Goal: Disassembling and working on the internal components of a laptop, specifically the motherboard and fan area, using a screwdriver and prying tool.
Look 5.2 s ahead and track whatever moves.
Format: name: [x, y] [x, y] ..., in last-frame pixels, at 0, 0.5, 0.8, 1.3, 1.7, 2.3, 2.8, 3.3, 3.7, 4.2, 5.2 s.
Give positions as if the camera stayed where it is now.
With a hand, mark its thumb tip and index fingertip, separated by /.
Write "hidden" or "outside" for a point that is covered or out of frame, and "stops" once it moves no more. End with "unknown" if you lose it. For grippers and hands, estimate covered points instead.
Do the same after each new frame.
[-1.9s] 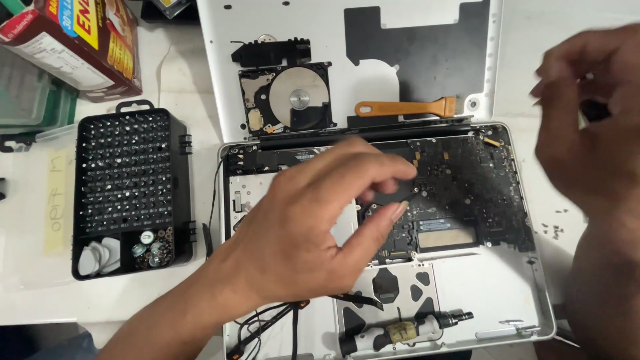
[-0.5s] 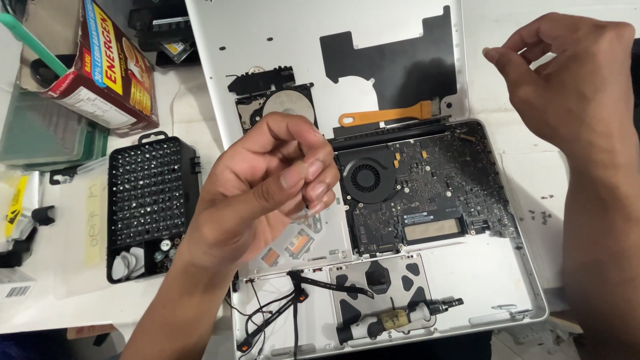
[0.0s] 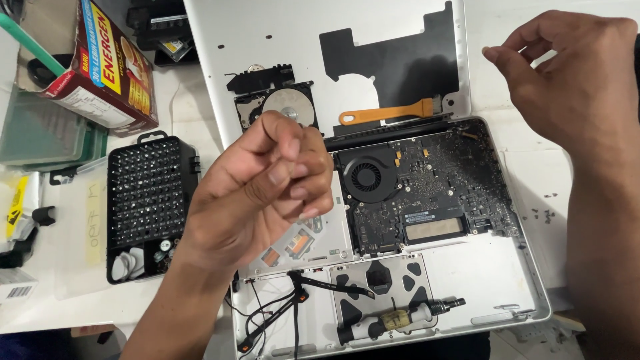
white and black precision screwdriver: [398, 319] [398, 319] [398, 319] [398, 319] [398, 319] [398, 330] [477, 293] outside outside [629, 312] [619, 298]
left hand: [292, 170]/[293, 165] [269, 150]/[263, 125] [249, 138]/[239, 117] [289, 144]/[299, 136] [322, 151]/[325, 148] [323, 164]/[343, 156] [332, 164]/[347, 157] [456, 321]/[471, 285] [426, 310]/[454, 310] [461, 299]/[489, 300] [499, 323]/[515, 314]
right hand: [486, 49]/[506, 54] [483, 51]/[504, 58] [462, 75]/[478, 77] [404, 125]/[394, 101] [398, 116]/[389, 111] [375, 355]/[366, 309] [468, 331]/[460, 293] outside outside outside [630, 300]/[631, 285]

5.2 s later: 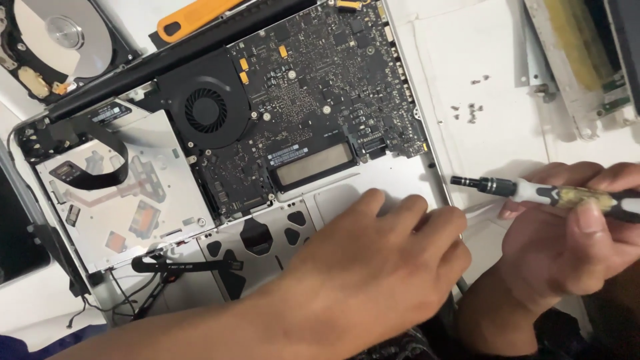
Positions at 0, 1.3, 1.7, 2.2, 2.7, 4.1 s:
white and black precision screwdriver: [578, 198] [573, 198] [604, 199] [619, 229] [565, 298] outside
left hand: [421, 260]/[440, 246] [447, 249]/[437, 251] [441, 251]/[411, 252] [415, 222]/[400, 222] outside/[390, 351] outside
right hand: [587, 206]/[592, 186] [578, 205]/[582, 188] [620, 211]/[605, 197] [638, 247]/outside [572, 318]/[587, 299] outside

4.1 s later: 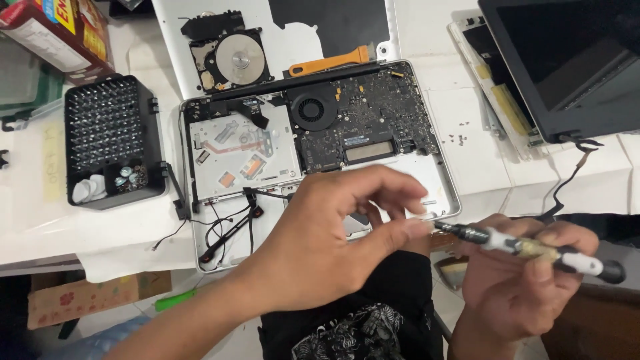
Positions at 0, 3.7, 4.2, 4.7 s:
white and black precision screwdriver: [530, 249] hidden hidden [397, 82]
small metal screwdriver bit: [430, 224] hidden hidden [431, 148]

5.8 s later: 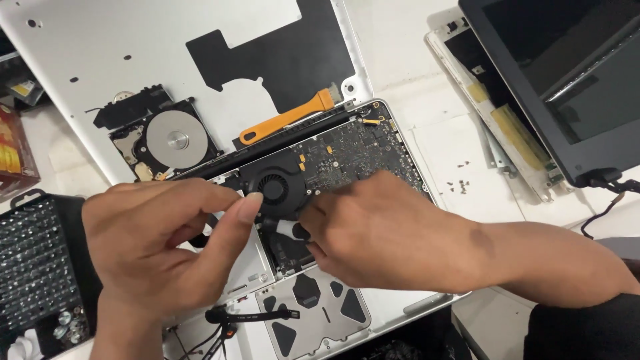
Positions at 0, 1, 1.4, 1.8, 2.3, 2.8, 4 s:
white and black precision screwdriver: [292, 230] [298, 161] stops
small metal screwdriver bit: [388, 246] [340, 218] stops
left hand: [254, 193]/[238, 218] [296, 243]/[272, 260] [295, 308]/[276, 293] [301, 335]/[273, 307] [321, 298]/[281, 296] [313, 290]/[281, 266] [361, 309]/[352, 243]
right hand: [312, 242]/[327, 224] [302, 174]/[293, 171] [310, 248]/[313, 250] [313, 263]/[325, 271] [307, 232]/[317, 240] [301, 214]/[294, 207] [309, 223]/[325, 237]

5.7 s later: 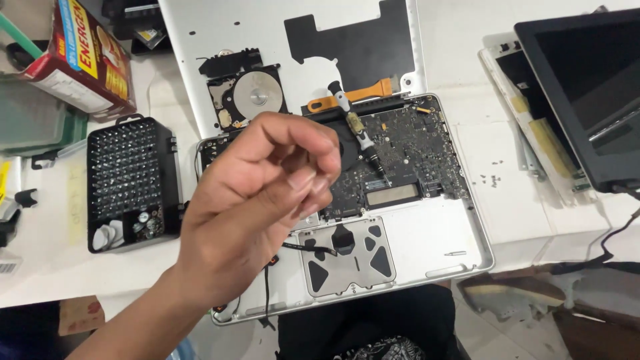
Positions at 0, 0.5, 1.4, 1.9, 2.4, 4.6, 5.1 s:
white and black precision screwdriver: [356, 126] [356, 126] [357, 123] [382, 91] [346, 109] hidden hidden
small metal screwdriver bit: [387, 182] [387, 182] [376, 175] [349, 145] hidden hidden hidden
left hand: [306, 179]/[323, 158] [293, 127]/[305, 114] [328, 137]/[329, 135] [322, 137]/[316, 127] [339, 149]/[333, 131] [291, 155]/[330, 132] [293, 148]/[330, 133]

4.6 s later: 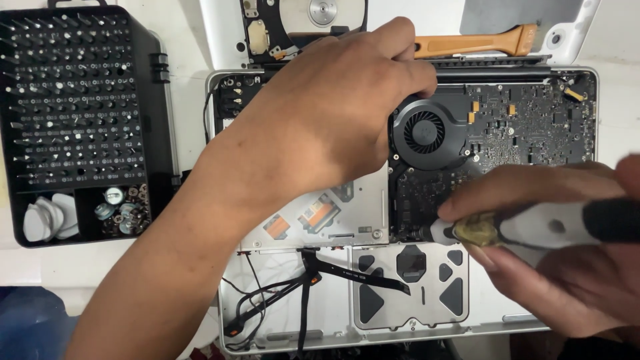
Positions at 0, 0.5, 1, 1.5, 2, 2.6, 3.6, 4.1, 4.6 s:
white and black precision screwdriver: hidden hidden [508, 260] [522, 245] [515, 261] [515, 262] [515, 249] [507, 252] [509, 247]
left hand: [347, 123]/[415, 100] [355, 116]/[418, 101] [356, 114]/[414, 111] [465, 279]/[491, 281] [513, 337]/[465, 238] [492, 294]/[476, 256] [480, 281]/[474, 284] [469, 291]/[453, 256] [483, 308]/[456, 248]

